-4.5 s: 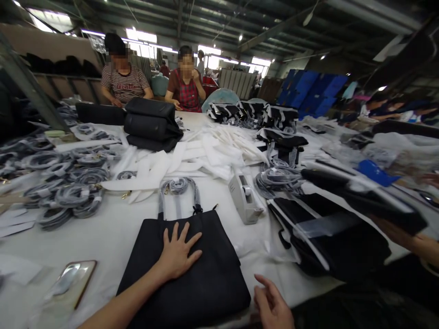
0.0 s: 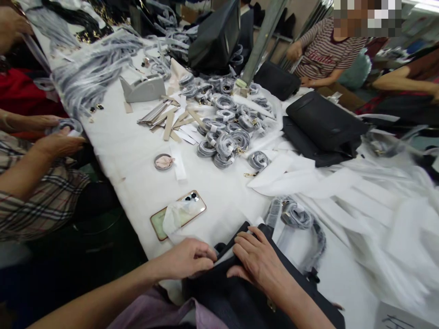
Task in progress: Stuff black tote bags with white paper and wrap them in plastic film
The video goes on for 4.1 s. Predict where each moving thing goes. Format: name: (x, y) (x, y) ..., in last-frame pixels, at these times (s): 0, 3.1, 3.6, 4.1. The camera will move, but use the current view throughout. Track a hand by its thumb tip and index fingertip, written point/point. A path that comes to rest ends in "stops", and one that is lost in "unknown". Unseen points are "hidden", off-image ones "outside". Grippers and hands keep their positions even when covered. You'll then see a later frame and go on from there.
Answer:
black tote bag with gold clasp: (264, 288) outside outside outside
white padding strip: hidden (313, 252) outside outside
left hand: (209, 265)/(204, 272) (300, 265)/(289, 258) outside outside
right hand: (223, 273)/(234, 256) outside/(304, 324) outside outside

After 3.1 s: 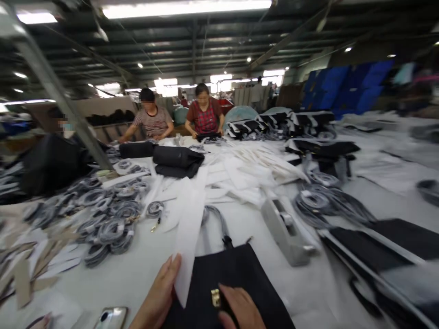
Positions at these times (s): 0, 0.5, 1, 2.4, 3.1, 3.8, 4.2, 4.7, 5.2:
black tote bag with gold clasp: (223, 292) (231, 326) (229, 318) (230, 313) (235, 296) (236, 295) (235, 293) (230, 297) (231, 298)
white padding strip: (189, 238) (345, 300) (307, 297) outside (272, 271) (264, 269) (267, 274) (262, 272) (259, 278)
left hand: (181, 257)/(188, 257) outside/(276, 311) (262, 318)/(268, 305) (283, 323)/(280, 328) (251, 272)/(256, 259) (241, 265)/(243, 269) (238, 268)/(244, 276) (232, 273)/(249, 277) (235, 278)/(245, 285)
right hand: (226, 313)/(221, 285) outside outside outside (273, 280)/(269, 291) (267, 285)/(269, 299) (271, 285)/(268, 297) (268, 285)/(263, 294) (265, 286)/(257, 287)

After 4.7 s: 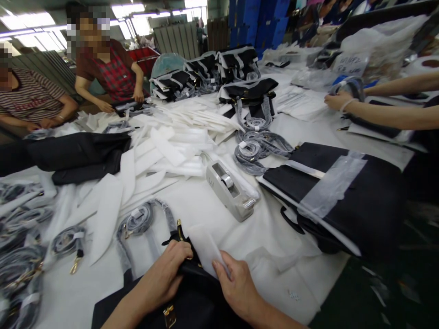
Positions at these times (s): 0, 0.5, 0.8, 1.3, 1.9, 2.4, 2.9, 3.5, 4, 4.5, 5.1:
black tote bag with gold clasp: (175, 303) (177, 303) (175, 303) (172, 298) (169, 301) (165, 298) (167, 299) outside outside (161, 325) (163, 319)
white padding strip: (207, 250) (205, 259) (204, 258) (202, 253) (212, 253) (214, 252) (225, 269) (220, 283) (209, 272) stops
left hand: (177, 269)/(194, 264) (181, 274)/(192, 274) (179, 270)/(193, 269) (182, 266)/(190, 253) (211, 252)/(206, 245) (215, 247)/(213, 240) (228, 284)/(225, 266) (223, 266)/(223, 265) outside/(209, 294) outside/(207, 300) (220, 311)/(214, 291)
right hand: (215, 260)/(213, 269) (212, 263)/(206, 266) (213, 264)/(208, 264) (210, 258)/(208, 269) (218, 272)/(216, 252) (220, 281)/(220, 260) unknown

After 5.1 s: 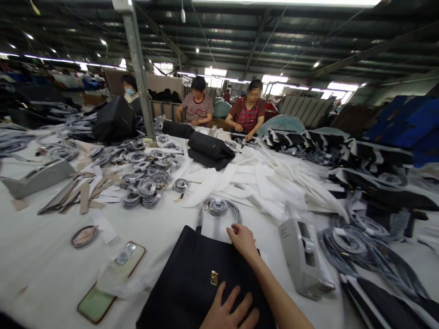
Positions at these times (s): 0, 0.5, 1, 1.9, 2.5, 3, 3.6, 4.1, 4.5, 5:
black tote bag with gold clasp: (209, 283) (208, 281) (207, 278) (208, 290) (208, 301) (214, 303) (212, 299) (213, 297) (210, 299) (212, 306)
right hand: (229, 224)/(230, 225) (217, 215)/(221, 219) (223, 221)/(222, 219) (223, 328)/(208, 290) outside/(225, 310) outside (312, 326)/outside outside outside (309, 328)/(312, 327)

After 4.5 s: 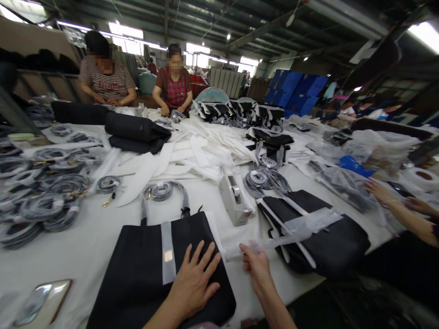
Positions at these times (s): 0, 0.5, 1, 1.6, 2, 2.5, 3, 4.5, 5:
black tote bag with gold clasp: (165, 272) (164, 274) (172, 262) (162, 275) (147, 276) (137, 270) stops
clear plastic film strip: (252, 247) (249, 243) (269, 241) (230, 249) (173, 254) (181, 258) (172, 261) (168, 265) (152, 273)
left hand: (217, 280)/(223, 255) (218, 282)/(223, 253) (216, 280)/(224, 256) (218, 282)/(223, 255) (216, 284)/(217, 257) (169, 291)/(180, 276) (151, 261)/(158, 270) (153, 271)/(152, 282) unknown
right hand: (242, 244)/(247, 245) (242, 241)/(244, 239) (283, 231)/(270, 232) (224, 252)/(231, 269) (162, 244)/(171, 271) (158, 261)/(166, 275) (152, 282)/(156, 282) (158, 277)/(155, 280) unknown

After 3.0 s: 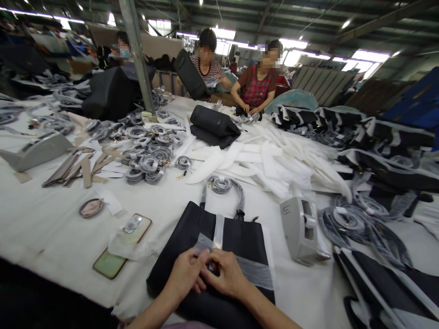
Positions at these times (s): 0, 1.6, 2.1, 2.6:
clear plastic film strip: (230, 261) (223, 261) (210, 258) (197, 254)
left hand: (206, 247)/(206, 257) (204, 256)/(201, 264) unknown

